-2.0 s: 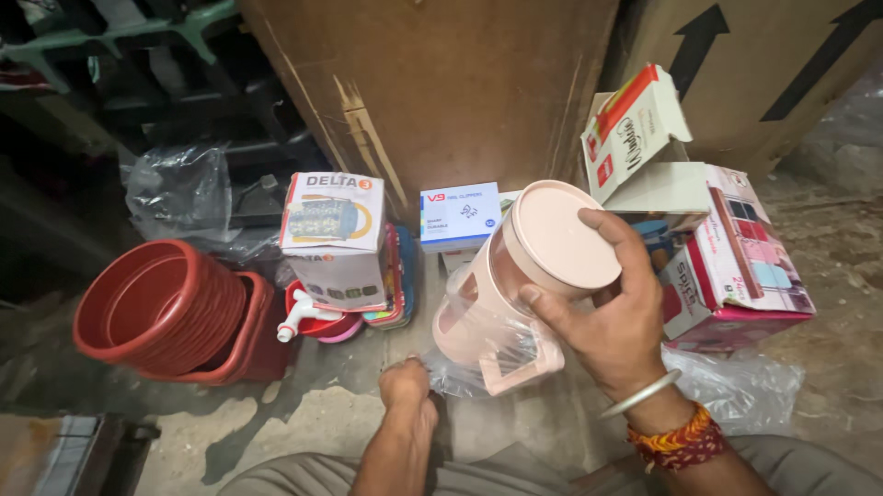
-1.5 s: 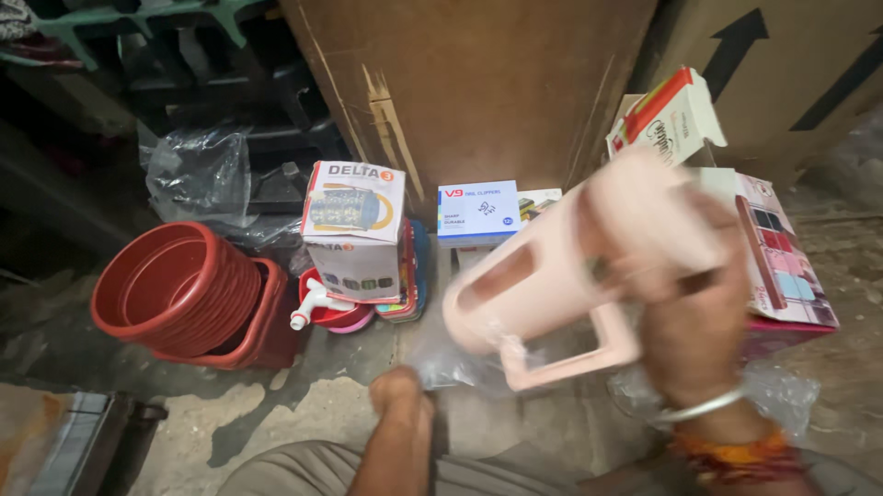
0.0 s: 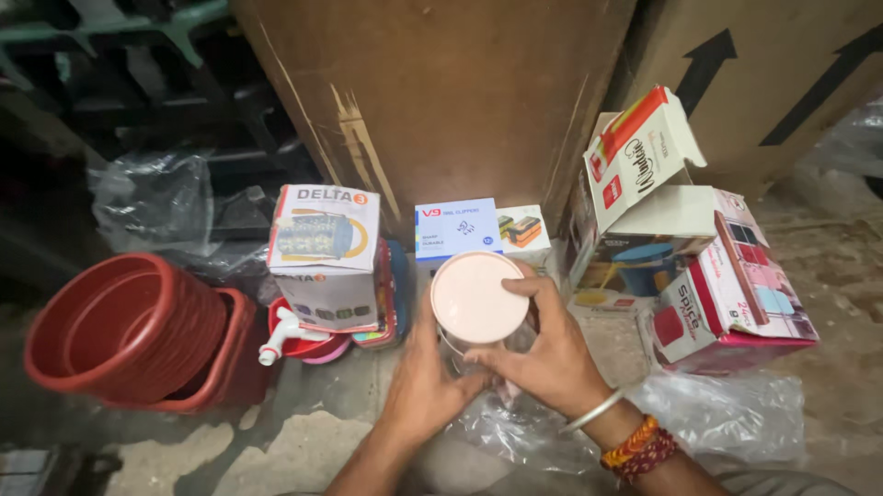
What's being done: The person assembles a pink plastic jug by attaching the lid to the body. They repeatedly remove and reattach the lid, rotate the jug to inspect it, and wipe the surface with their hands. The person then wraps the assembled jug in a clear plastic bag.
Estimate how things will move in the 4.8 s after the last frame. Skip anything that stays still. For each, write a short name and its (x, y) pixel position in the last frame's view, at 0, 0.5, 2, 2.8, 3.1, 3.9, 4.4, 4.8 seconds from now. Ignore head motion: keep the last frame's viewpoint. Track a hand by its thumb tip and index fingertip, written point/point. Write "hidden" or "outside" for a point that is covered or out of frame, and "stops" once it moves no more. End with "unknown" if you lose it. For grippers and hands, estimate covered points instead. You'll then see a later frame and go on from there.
round pink lid: (479, 296) (460, 274) (443, 267) (446, 276) (446, 276) (540, 301) (452, 322) (426, 313)
pink jug body with handle: (476, 355) (441, 323) (423, 314) (432, 314) (434, 315) (455, 274) stops
clear inner jug container: (476, 347) (451, 320) (439, 306) (443, 307) (445, 308) (455, 256) stops
left hand: (491, 373)/(432, 277) (475, 333)/(412, 270) (478, 313)/(410, 271) (491, 324)/(420, 275) (495, 319)/(417, 273) (478, 337)/(422, 286) (389, 294)/(478, 293) (363, 278)/(439, 267)
right hand: (472, 356)/(506, 285) (448, 323)/(481, 252) (443, 306)/(443, 231) (442, 312)/(418, 246) (444, 309)/(413, 245) (587, 279)/(545, 285) (434, 415)/(426, 340) (418, 396)/(428, 327)

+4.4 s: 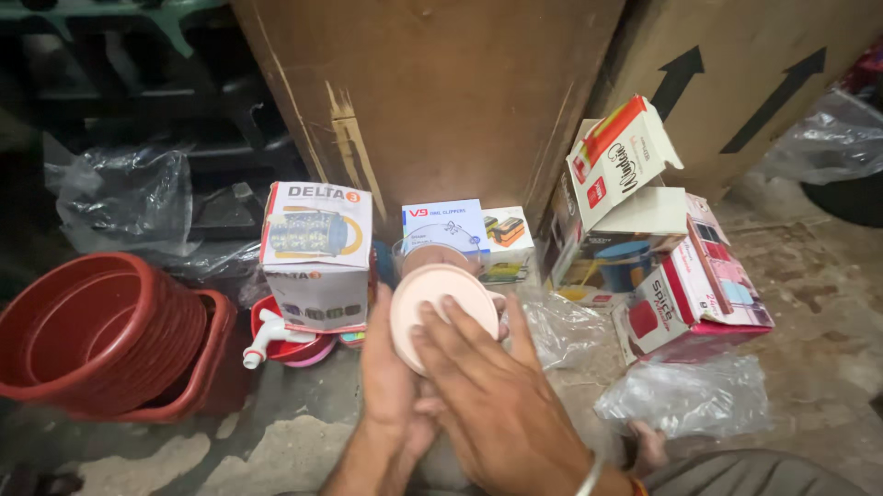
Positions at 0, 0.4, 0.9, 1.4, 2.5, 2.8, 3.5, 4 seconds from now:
round pink lid: (443, 317) (419, 309) (456, 309) (460, 314) (475, 317) (482, 339) (469, 329) (493, 321)
left hand: (380, 292)/(465, 290) (355, 277)/(427, 266) (401, 269)/(453, 262) (405, 272)/(450, 261) (418, 262)/(476, 264) (431, 293)/(484, 278) (413, 286)/(467, 270) (418, 288)/(481, 272)
right hand: (430, 405)/(421, 334) (415, 387)/(423, 321) (462, 384)/(472, 317) (465, 395)/(478, 325) (491, 385)/(493, 342) (462, 395)/(487, 292) (467, 381)/(503, 300) (533, 312)/(533, 295)

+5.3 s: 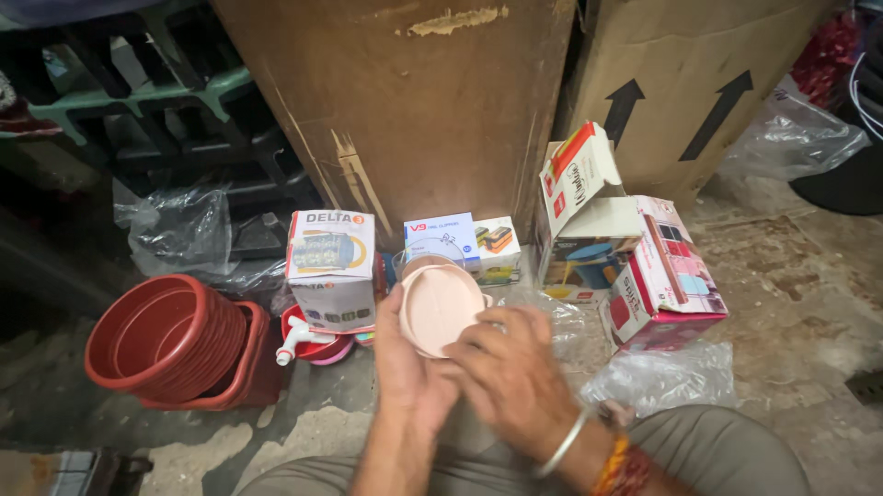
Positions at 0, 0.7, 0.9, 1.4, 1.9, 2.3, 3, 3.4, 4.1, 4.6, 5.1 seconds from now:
round pink lid: (441, 310) (463, 330) (458, 332) (455, 322) (441, 293) (444, 315) (446, 334) (461, 342) (470, 348) (466, 339) (465, 363)
left hand: (398, 294)/(443, 275) (433, 292)/(470, 291) (424, 293)/(466, 283) (418, 284)/(458, 277) (401, 282)/(419, 256) (393, 280)/(450, 274) (402, 305)/(456, 294) (411, 314)/(468, 293) (431, 315)/(481, 291) (411, 299)/(466, 287) (420, 314)/(440, 312)
right hand: (457, 375)/(451, 351) (526, 363)/(489, 318) (504, 408)/(470, 357) (481, 395)/(464, 353) (444, 341)/(444, 330) (469, 380)/(456, 352) (450, 391)/(458, 355) (493, 335)/(526, 284) (445, 370)/(522, 242) (473, 381)/(482, 329) (488, 336)/(472, 357)

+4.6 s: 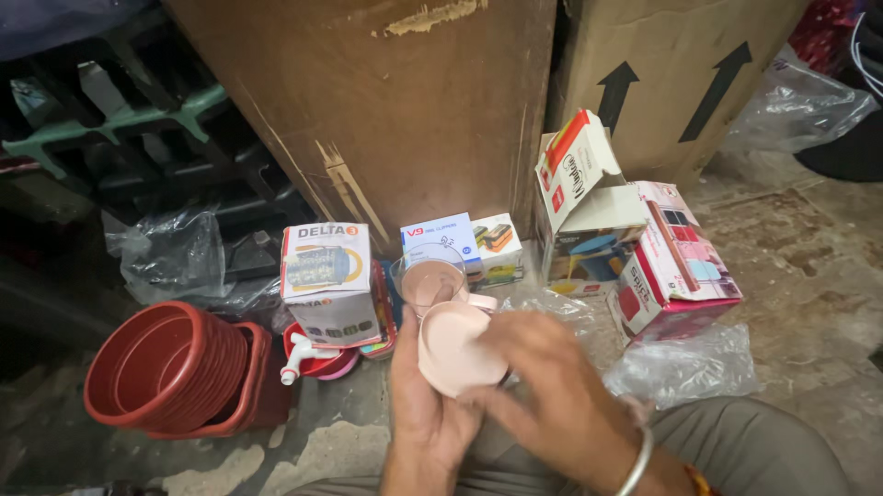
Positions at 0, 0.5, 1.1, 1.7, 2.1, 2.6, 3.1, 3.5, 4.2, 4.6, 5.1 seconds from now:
round pink lid: (461, 350) (464, 373) (471, 343) (463, 319) (465, 345) (464, 351) (478, 348) (433, 323) (441, 334) (461, 319) (440, 304)
left hand: (403, 311)/(458, 295) (414, 326)/(436, 321) (379, 291)/(418, 316) (387, 290)/(416, 278) (432, 293)/(448, 313) (425, 302)/(447, 326) (435, 306)/(470, 300) (374, 292)/(427, 278) (378, 300)/(439, 293) (406, 302)/(424, 297) (467, 333)/(422, 266)
right hand: (470, 396)/(475, 340) (484, 345)/(469, 367) (513, 297)/(486, 296) (493, 268)/(475, 275) (468, 295)/(476, 320) (460, 301)/(458, 333) (488, 259)/(483, 287) (413, 379)/(428, 302) (420, 401)/(427, 345) (441, 369)/(472, 269) (456, 359)/(445, 248)

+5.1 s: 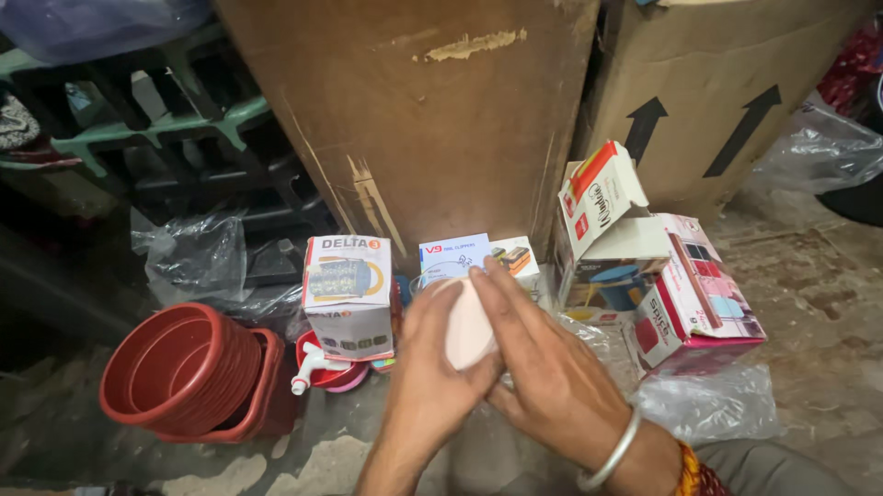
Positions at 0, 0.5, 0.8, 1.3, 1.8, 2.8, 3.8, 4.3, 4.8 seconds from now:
round pink lid: (469, 324) (349, 268) (350, 266) (344, 270) stops
pink jug body with handle: (458, 314) (458, 314) (458, 314) (464, 324) (483, 339) (508, 350) (469, 365) (477, 355) (465, 350)
clear inner jug container: (441, 278) (441, 278) (441, 278) (464, 310) (536, 321) (507, 267) (527, 345) (536, 336) (529, 350)
left hand: (496, 354)/(453, 285) (390, 292)/(334, 243) (397, 286)/(334, 239) (428, 341)/(430, 347) (408, 351)/(427, 358) (431, 391)/(462, 372) (366, 354)/(404, 357) (415, 359)/(403, 344) (392, 359)/(392, 346)
right hand: (486, 380)/(485, 269) (497, 437)/(488, 369) (488, 435)/(480, 369) (477, 363)/(469, 334) (539, 364)/(536, 352) (539, 322)/(523, 320) (525, 339)/(522, 341) (532, 351)/(541, 332) (531, 393)/(533, 365)

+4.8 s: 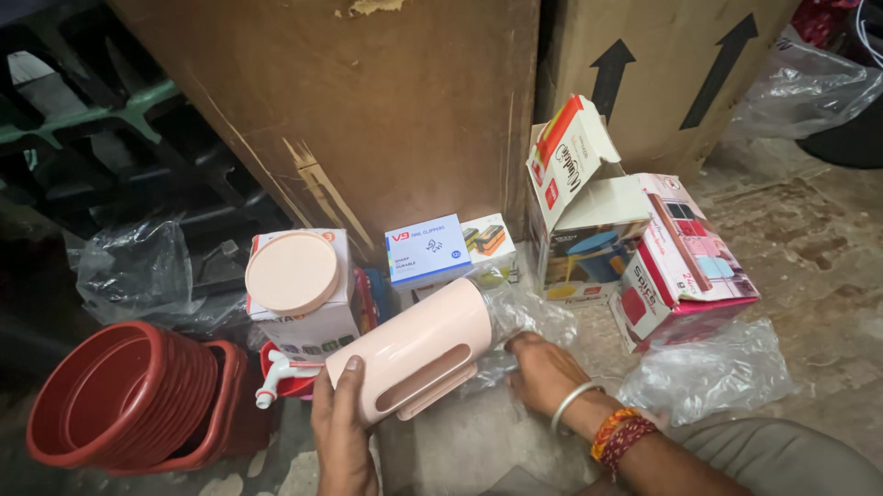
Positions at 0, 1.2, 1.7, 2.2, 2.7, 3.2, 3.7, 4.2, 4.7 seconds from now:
pink jug body with handle: (411, 353) (454, 367) (455, 374) (458, 382) (460, 389) (479, 373) (481, 369) (468, 377) (471, 368)
clear inner jug container: (504, 338) (558, 362) (558, 362) hidden hidden hidden hidden hidden hidden
left hand: (352, 363)/(355, 348) (448, 408)/(393, 352) (454, 417)/(403, 354) (448, 417)/(402, 356) (447, 418)/(415, 372) (464, 439)/(417, 360) (458, 442)/(423, 357) (457, 438)/(420, 355) (456, 409)/(416, 364)
right hand: (512, 381)/(513, 352) (455, 395)/(467, 334) (469, 367)/(484, 322) (484, 345)/(505, 319) (498, 340)/(511, 319) (453, 425)/(446, 380) (435, 426)/(434, 361) (483, 358)/(504, 320) (458, 394)/(452, 349)

